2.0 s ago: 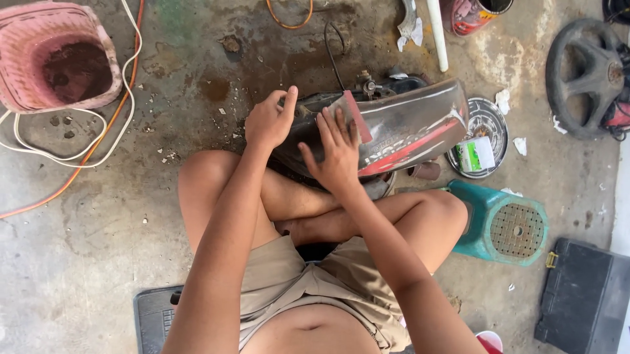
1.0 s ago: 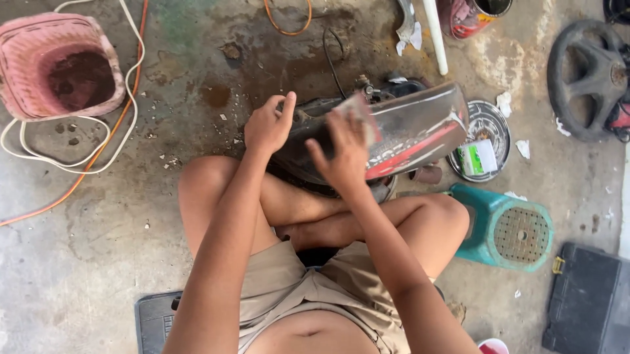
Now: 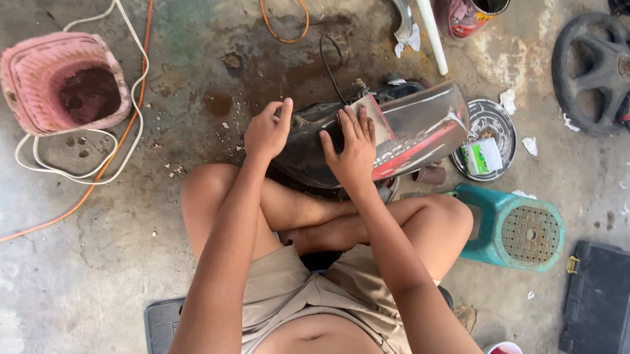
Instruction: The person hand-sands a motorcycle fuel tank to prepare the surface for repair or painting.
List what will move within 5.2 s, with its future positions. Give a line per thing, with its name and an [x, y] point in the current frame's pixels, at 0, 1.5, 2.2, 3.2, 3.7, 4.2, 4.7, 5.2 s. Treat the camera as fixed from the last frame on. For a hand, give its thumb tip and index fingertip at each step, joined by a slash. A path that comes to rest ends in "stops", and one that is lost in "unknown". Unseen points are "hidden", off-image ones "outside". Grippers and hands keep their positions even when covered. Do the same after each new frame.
red-edged sandpaper sheet: [370, 119] [362, 115] [349, 117] [346, 115] [350, 114] [358, 118] [349, 118] [344, 113]
right hand: [322, 132]/[340, 109] [330, 124]/[328, 111] [323, 125]/[319, 117] [321, 127]/[316, 120] [322, 125]/[319, 115] [332, 129]/[333, 109] [328, 137]/[323, 109] [323, 131]/[321, 104]

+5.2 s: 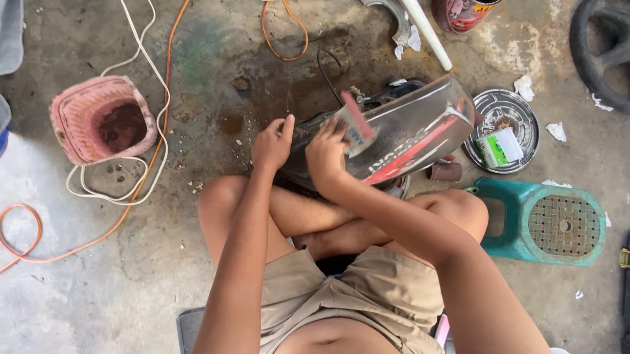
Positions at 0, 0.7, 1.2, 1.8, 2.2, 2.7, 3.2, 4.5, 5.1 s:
red-edged sandpaper sheet: [352, 125] [348, 114] [340, 127] [339, 123] [331, 126] [340, 125] [345, 118] [342, 120] [336, 127]
right hand: [334, 144]/[329, 119] [325, 134]/[326, 112] [343, 150]/[318, 136] [326, 145]/[318, 127] [321, 157]/[312, 127] [322, 146]/[317, 123] [319, 139]/[320, 115] [308, 145]/[319, 116] [300, 157]/[315, 121]

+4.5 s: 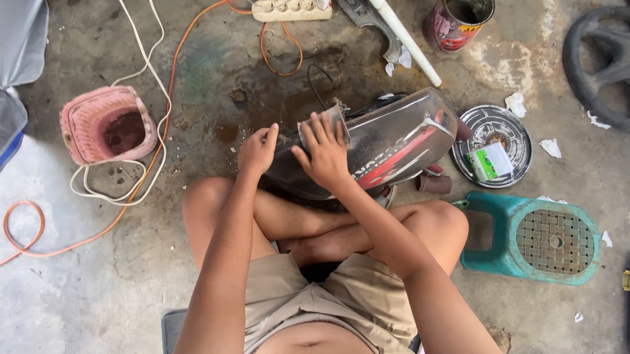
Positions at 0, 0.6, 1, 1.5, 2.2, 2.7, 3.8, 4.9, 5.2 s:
red-edged sandpaper sheet: [325, 126] [319, 132] [326, 124] [318, 137] [318, 133] [320, 131] [341, 126] [325, 126] [326, 125]
right hand: [292, 149]/[303, 122] [285, 161]/[299, 126] [291, 149]/[306, 119] [277, 177]/[294, 132] [281, 169]/[297, 129] [280, 169]/[297, 131] [317, 166]/[319, 126] [282, 173]/[300, 130] [282, 169]/[301, 128]

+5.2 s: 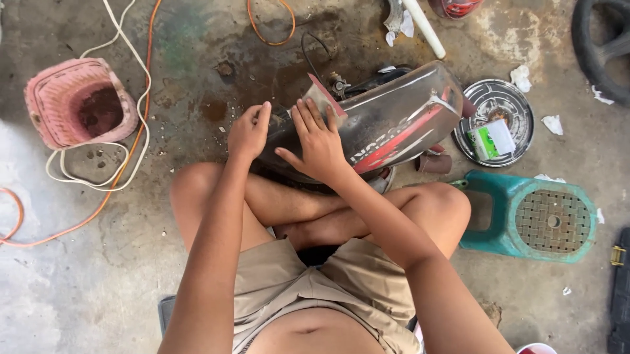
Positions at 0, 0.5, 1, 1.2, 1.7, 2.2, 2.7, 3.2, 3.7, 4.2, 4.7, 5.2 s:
red-edged sandpaper sheet: [321, 102] [323, 111] [320, 113] [321, 108] [322, 119] [323, 109] [321, 122] [325, 107] [318, 125] [319, 118] [332, 109] [326, 115]
right hand: [275, 151]/[294, 106] [279, 159]/[296, 114] [282, 160]/[295, 116] [279, 151]/[294, 111] [286, 160]/[297, 120] [278, 157]/[293, 113] [283, 166]/[295, 123] [280, 145]/[298, 109] [272, 163]/[293, 123] [270, 158]/[294, 117] [280, 145]/[307, 108] [283, 142]/[302, 110]

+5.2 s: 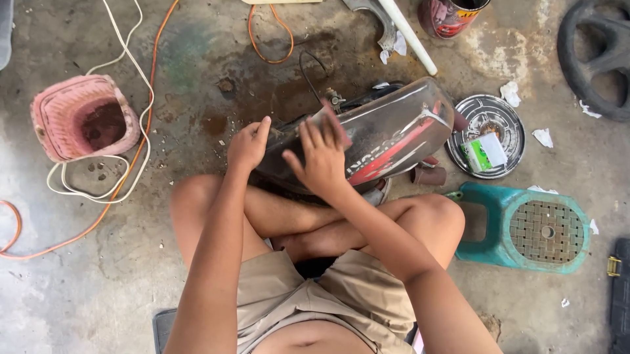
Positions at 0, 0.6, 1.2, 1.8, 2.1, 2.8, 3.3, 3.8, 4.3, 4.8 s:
right hand: [284, 154]/[302, 123] [286, 154]/[300, 124] [283, 151]/[301, 120] [281, 153]/[300, 120] [279, 157]/[298, 124] [284, 156]/[301, 123] [282, 160]/[298, 127] [278, 166]/[293, 133] [285, 154]/[305, 120] [291, 146]/[306, 117]

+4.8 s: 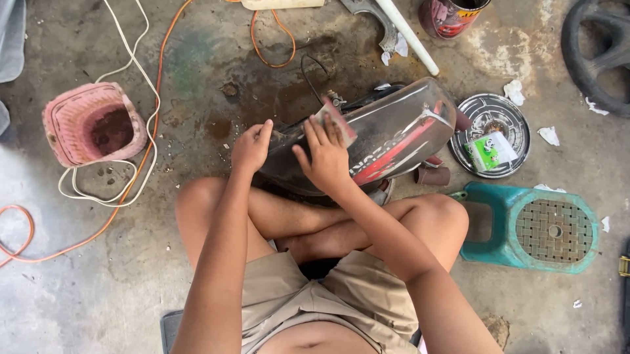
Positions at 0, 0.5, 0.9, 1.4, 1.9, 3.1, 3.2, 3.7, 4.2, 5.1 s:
red-edged sandpaper sheet: [333, 124] [320, 135] [328, 121] [325, 125] [319, 137] [331, 127] [320, 133] [331, 126] stops
right hand: [293, 149]/[306, 121] [281, 165]/[293, 134] [289, 149]/[301, 121] [287, 151]/[303, 124] [279, 165]/[293, 136] [289, 156]/[307, 121] [279, 171]/[297, 131] [287, 165]/[307, 125] [290, 158]/[307, 124] [286, 165]/[308, 125]

